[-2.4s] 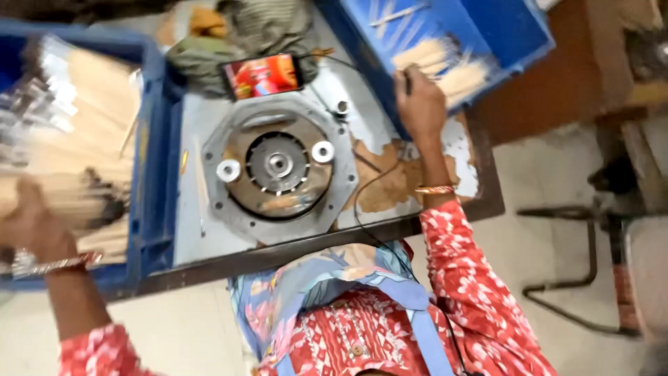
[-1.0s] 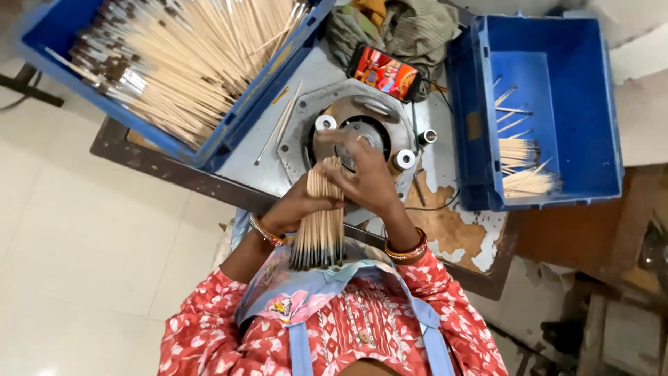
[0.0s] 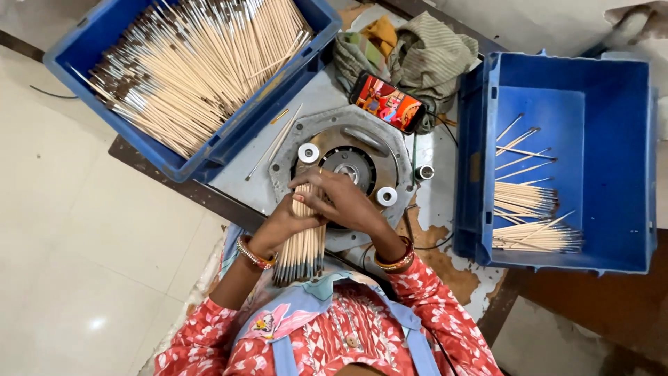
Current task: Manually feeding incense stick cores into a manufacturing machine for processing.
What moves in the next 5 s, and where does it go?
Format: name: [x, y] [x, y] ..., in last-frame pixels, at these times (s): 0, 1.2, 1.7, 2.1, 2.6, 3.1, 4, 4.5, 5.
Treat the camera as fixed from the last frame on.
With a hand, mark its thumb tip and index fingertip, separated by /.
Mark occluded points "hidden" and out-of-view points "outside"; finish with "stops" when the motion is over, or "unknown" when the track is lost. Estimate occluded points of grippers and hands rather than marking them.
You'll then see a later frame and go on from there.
thick bundle of dark-tipped wooden sticks: [303, 230] [286, 224] [299, 223] [270, 224] [281, 229] [295, 230] [272, 228] [291, 228] [267, 228]
small bunch of dark-tipped wooden sticks: hidden hidden [331, 211] [389, 199] [367, 176] [320, 216] [359, 182] [325, 221] [353, 173]
left hand: [322, 222]/[325, 198] [305, 216]/[312, 195] [316, 223]/[321, 202] [280, 207]/[280, 192] [297, 220]/[297, 201] [310, 240]/[320, 211] [289, 218]/[288, 195] [304, 235]/[307, 205] [276, 217]/[278, 198]
right hand: [300, 198]/[295, 185] [281, 188]/[284, 173] [333, 213]/[339, 209] [403, 198]/[399, 198] [357, 175]/[355, 172] [320, 227]/[324, 212] [366, 184]/[368, 177] [316, 226]/[321, 214] [358, 183]/[358, 167]

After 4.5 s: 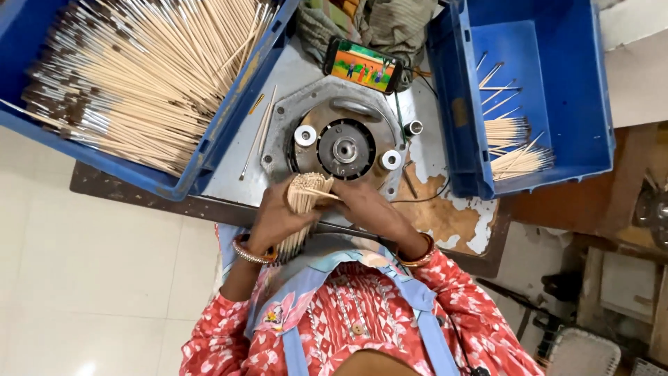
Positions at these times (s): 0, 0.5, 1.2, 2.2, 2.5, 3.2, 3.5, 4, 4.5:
thick bundle of dark-tipped wooden sticks: [301, 212] [273, 218] [297, 219] [291, 211] [283, 213] [284, 207] [275, 217] [287, 215] [277, 211]
small bunch of dark-tipped wooden sticks: [334, 196] [344, 140] [326, 201] [331, 181] [356, 142] [363, 165] [343, 144] [328, 190] [347, 138]
left hand: [315, 215]/[309, 185] [280, 205]/[273, 184] [311, 210]/[310, 175] [307, 202]/[292, 165] [298, 194]/[294, 176] [310, 197]/[304, 162] [287, 198]/[280, 170] [314, 209]/[315, 177] [286, 198]/[280, 175]
right hand: [326, 204]/[327, 191] [351, 149]/[348, 133] [329, 199]/[330, 188] [341, 173]/[340, 167] [371, 149]/[366, 141] [349, 181]/[345, 168] [351, 149]/[347, 131] [330, 199]/[327, 188] [351, 146]/[351, 128]

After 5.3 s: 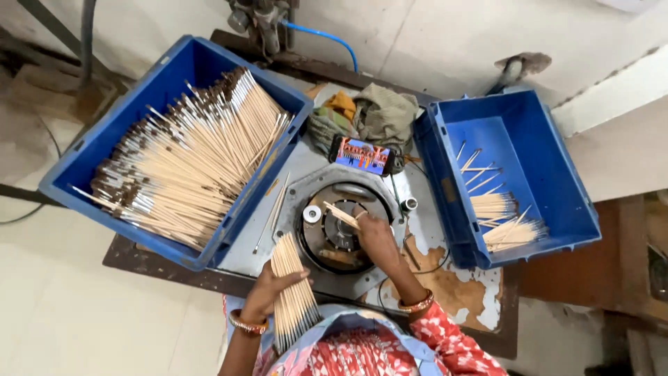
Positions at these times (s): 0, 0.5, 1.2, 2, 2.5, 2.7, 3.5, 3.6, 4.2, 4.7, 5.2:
thick bundle of dark-tipped wooden sticks: [292, 287] [307, 292] [301, 296] [297, 292] [288, 295] [292, 292] [293, 293] [296, 296] [294, 295] [300, 294] [292, 296]
small bunch of dark-tipped wooden sticks: [352, 220] [354, 259] [332, 263] [345, 251] [348, 231] [351, 232] [350, 230] [355, 238] [348, 228] [348, 260] [347, 231]
left hand: [303, 273]/[296, 249] [327, 288]/[328, 260] [316, 285]/[312, 268] [311, 283]/[306, 264] [292, 270]/[292, 261] [301, 281]/[297, 268] [301, 285]/[299, 274] [309, 282]/[305, 272] [303, 288]/[299, 271] [320, 287]/[315, 256] [303, 287]/[298, 275]
right hand: [360, 225]/[354, 209] [348, 271]/[346, 262] [332, 273]/[334, 262] [338, 258]/[338, 239] [359, 235]/[357, 227] [356, 234]/[354, 230] [360, 232]/[354, 227] [358, 245]/[349, 224] [361, 234]/[356, 223] [351, 268]/[347, 255] [355, 235]/[350, 227]

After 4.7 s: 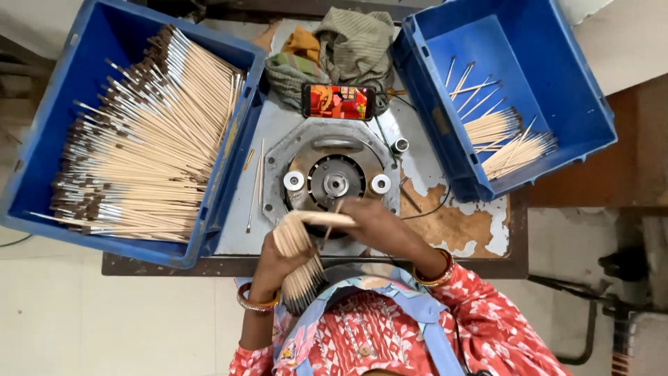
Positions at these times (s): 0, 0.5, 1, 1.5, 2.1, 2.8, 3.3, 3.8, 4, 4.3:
small bunch of dark-tipped wooden sticks: [339, 220] [336, 187] [340, 187] [321, 228] [334, 190] [334, 190] [342, 218] [338, 188] [324, 236] [340, 186]
left hand: [317, 250]/[306, 220] [301, 252]/[294, 240] [306, 247]/[302, 236] [312, 251]/[305, 232] [299, 255]/[296, 244] [297, 248]/[295, 237] [316, 255]/[313, 229] [299, 249]/[295, 239] [315, 252]/[308, 228] [310, 246]/[305, 238]
right hand: [344, 228]/[337, 216] [345, 189]/[338, 182] [356, 189]/[348, 177] [327, 238]/[318, 216] [347, 195]/[340, 183] [350, 192]/[341, 176] [345, 226]/[336, 206] [346, 192]/[340, 181] [331, 243]/[319, 228] [354, 188]/[348, 177]

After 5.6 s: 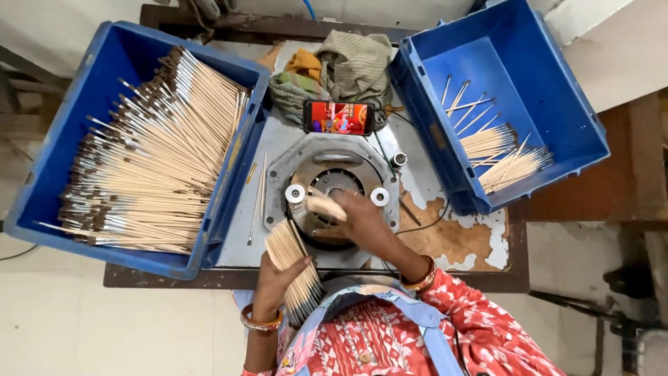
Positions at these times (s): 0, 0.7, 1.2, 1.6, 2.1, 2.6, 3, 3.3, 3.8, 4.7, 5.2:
small bunch of dark-tipped wooden sticks: [334, 209] [336, 200] [345, 196] [338, 199] [342, 199] [326, 231] [338, 202] [340, 195] [342, 201] [342, 202] [326, 244]
right hand: [324, 227]/[335, 208] [348, 202]/[340, 193] [357, 208]/[351, 187] [343, 202]/[339, 194] [358, 203]/[348, 189] [322, 240]/[317, 220] [353, 201]/[341, 182] [345, 198]/[341, 186] [353, 205]/[344, 188] [354, 202]/[343, 192] [323, 256]/[313, 240]

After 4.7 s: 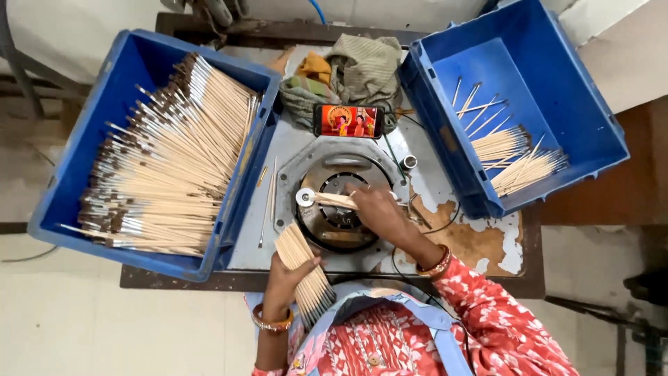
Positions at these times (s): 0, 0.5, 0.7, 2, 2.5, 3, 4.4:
thick bundle of dark-tipped wooden sticks: [304, 273] [301, 272] [298, 267] [322, 269] [322, 261] [308, 262] [335, 266]
small bunch of dark-tipped wooden sticks: [347, 202] [331, 243] [358, 217] [357, 216] [358, 211] [418, 185] [491, 156]
left hand: [316, 258]/[314, 250] [316, 261]/[309, 246] [314, 257]/[309, 242] [340, 268]/[332, 247] [342, 264]/[331, 244] [319, 251]/[313, 245] [347, 258]/[340, 240]
right hand: [359, 201]/[348, 192] [328, 255]/[319, 239] [355, 229]/[351, 214] [342, 232]/[346, 227] [346, 225]/[336, 214] [414, 198]/[405, 185] [488, 147]/[493, 148]

